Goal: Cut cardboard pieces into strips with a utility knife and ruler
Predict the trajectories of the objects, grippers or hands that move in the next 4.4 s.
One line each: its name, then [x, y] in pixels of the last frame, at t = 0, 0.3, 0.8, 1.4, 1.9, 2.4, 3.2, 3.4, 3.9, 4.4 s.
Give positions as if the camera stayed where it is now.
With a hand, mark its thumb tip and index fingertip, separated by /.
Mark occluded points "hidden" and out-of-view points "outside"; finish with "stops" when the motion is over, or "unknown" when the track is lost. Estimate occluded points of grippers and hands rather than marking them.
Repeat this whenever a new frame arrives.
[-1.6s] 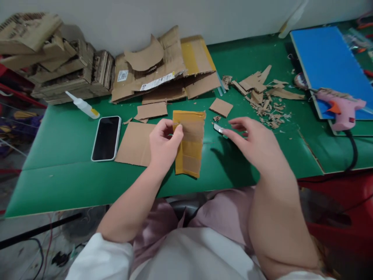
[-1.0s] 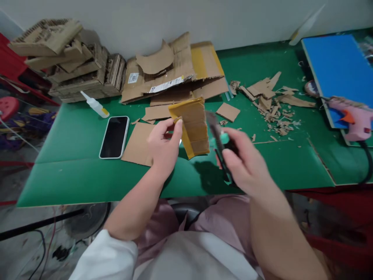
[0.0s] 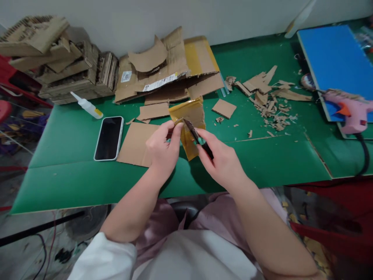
cardboard piece with yellow tape: [191, 124] [192, 123] [192, 123] [198, 122] [192, 123] [191, 129] [192, 134] [192, 135] [192, 136] [192, 138]
black and green utility knife: [206, 147] [207, 148] [206, 147] [211, 146] [206, 149] [203, 151] [210, 147] [206, 148] [209, 156] [213, 160]
left hand: [181, 124]/[181, 127] [180, 125]/[179, 125] [183, 126]/[183, 126] [192, 132]/[189, 133] [185, 126]/[183, 127] [184, 129]/[183, 129] [185, 133]/[183, 137] stops
right hand: [201, 148]/[191, 131] [201, 148]/[191, 131] [200, 146]/[191, 129] [205, 145]/[197, 129] [203, 149]/[196, 135] [201, 149]/[194, 140] [205, 142]/[197, 136] [202, 143]/[195, 136] [200, 140]/[193, 138] [203, 143]/[194, 142]

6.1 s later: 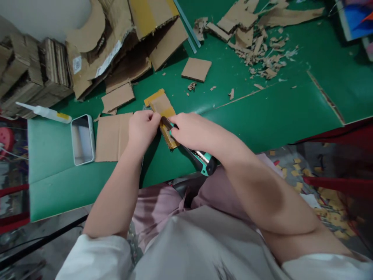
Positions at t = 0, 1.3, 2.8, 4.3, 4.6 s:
black and green utility knife: [191, 152] [193, 149] [205, 162] [211, 165] [205, 173]
left hand: [155, 117]/[151, 126] [155, 117]/[151, 126] [163, 122]/[157, 134] stops
right hand: [176, 129]/[171, 133] [178, 128]/[172, 132] [187, 138]/[181, 143] [191, 137]/[177, 122] [185, 140]/[173, 126]

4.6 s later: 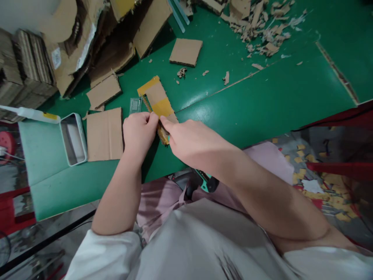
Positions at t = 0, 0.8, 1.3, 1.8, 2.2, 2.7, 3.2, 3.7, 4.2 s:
cardboard piece with yellow tape: [159, 107] [159, 107] [160, 107] [156, 104] [145, 95] [155, 94] [158, 89] [154, 97] [158, 105]
black and green utility knife: [196, 170] [196, 176] [214, 196] [210, 142] [207, 108] [217, 118] [217, 118] [215, 105] [188, 158]
left hand: [153, 115]/[147, 130] [153, 116]/[150, 130] [153, 116]/[150, 130] [147, 109]/[146, 126] [138, 105]/[141, 119] [147, 109]/[152, 115] [159, 117]/[161, 115] [149, 113]/[151, 128] [152, 120]/[147, 133]
right hand: [175, 135]/[163, 120] [177, 141]/[166, 125] [193, 156]/[170, 135] unknown

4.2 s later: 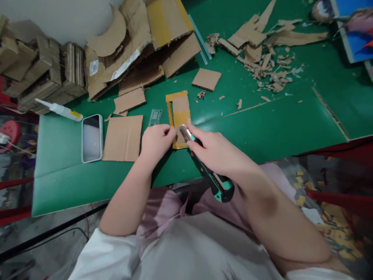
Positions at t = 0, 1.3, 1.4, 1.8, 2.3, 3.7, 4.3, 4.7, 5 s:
cardboard piece with yellow tape: [180, 117] [180, 116] [181, 116] [181, 115] [179, 115] [176, 142] [182, 143] [189, 145] [169, 148]
black and green utility knife: [207, 166] [207, 171] [209, 172] [207, 182] [208, 202] [203, 138] [255, 143] [265, 138] [269, 137]
left hand: [172, 129]/[166, 140] [174, 130]/[171, 140] [174, 130]/[172, 140] [174, 129]/[172, 139] [174, 129]/[173, 139] [167, 141]/[166, 134] [173, 147]/[168, 145] [183, 154]/[178, 149] [192, 164]/[201, 150]
right hand: [190, 141]/[185, 125] [186, 145]/[182, 149] [186, 147]/[183, 152] [186, 154]/[185, 156] [189, 163]/[188, 163] [197, 136]/[198, 131] [224, 146]/[219, 143] [230, 144]/[223, 141] [231, 143]/[223, 140]

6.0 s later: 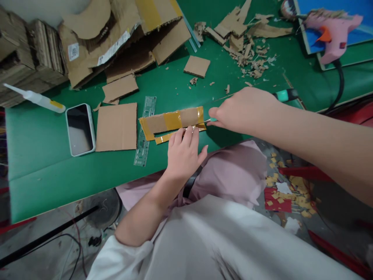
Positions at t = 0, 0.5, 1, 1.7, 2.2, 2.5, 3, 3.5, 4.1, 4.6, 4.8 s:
cardboard piece with yellow tape: [173, 121] [173, 123] [173, 119] [170, 90] [152, 62] outside [178, 83] [182, 85] stops
black and green utility knife: [256, 103] [260, 103] [258, 111] [241, 96] [227, 97] stops
narrow yellow-taped cardboard strip: [167, 138] [168, 138] [165, 140] [152, 119] [121, 67] [96, 101] [126, 109] [133, 93] [159, 92] [159, 72] [154, 71]
left hand: [206, 145]/[197, 128] [206, 145]/[199, 127] [200, 138]/[197, 126] [189, 98]/[192, 93] [113, 43]/[117, 45] [40, 31]/[51, 30] [90, 74]/[110, 55] [101, 78]/[118, 62] [158, 96]/[161, 90] [140, 89]/[132, 74] [136, 86]/[125, 72]
right hand: [212, 123]/[221, 116] [215, 123]/[224, 115] [223, 123]/[231, 116] [204, 102]/[206, 76] [155, 75]/[156, 82] outside [165, 94]/[167, 86] [143, 127]/[150, 128] [159, 85]/[165, 90] [177, 62]/[183, 69] [173, 65]/[178, 72]

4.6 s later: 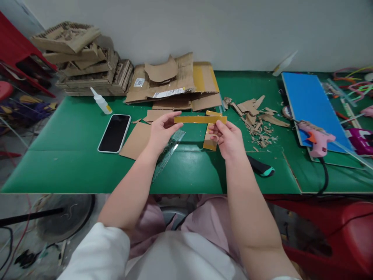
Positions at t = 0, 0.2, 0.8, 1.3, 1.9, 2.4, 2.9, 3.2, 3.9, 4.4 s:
narrow yellow-taped cardboard strip: [200, 120] [197, 119] [201, 121] [202, 129] [201, 128] [193, 124] [214, 109] [217, 108] [211, 122] [205, 129]
left hand: [183, 125]/[181, 114] [181, 122]/[178, 112] [186, 125]/[183, 123] [197, 136]/[198, 131] [193, 132]/[195, 125] [189, 127]/[191, 128] [195, 131]/[197, 129] [194, 129]/[195, 128] [194, 134]/[197, 129] [192, 134]/[197, 129]
right hand: [215, 120]/[216, 124] [213, 122]/[212, 124] [221, 118]/[218, 122] [214, 121]/[206, 121] [213, 124]/[211, 127] [200, 130]/[198, 131] [198, 129]/[197, 131] [205, 123]/[205, 127] [198, 129]/[198, 132] [195, 132]/[200, 136]

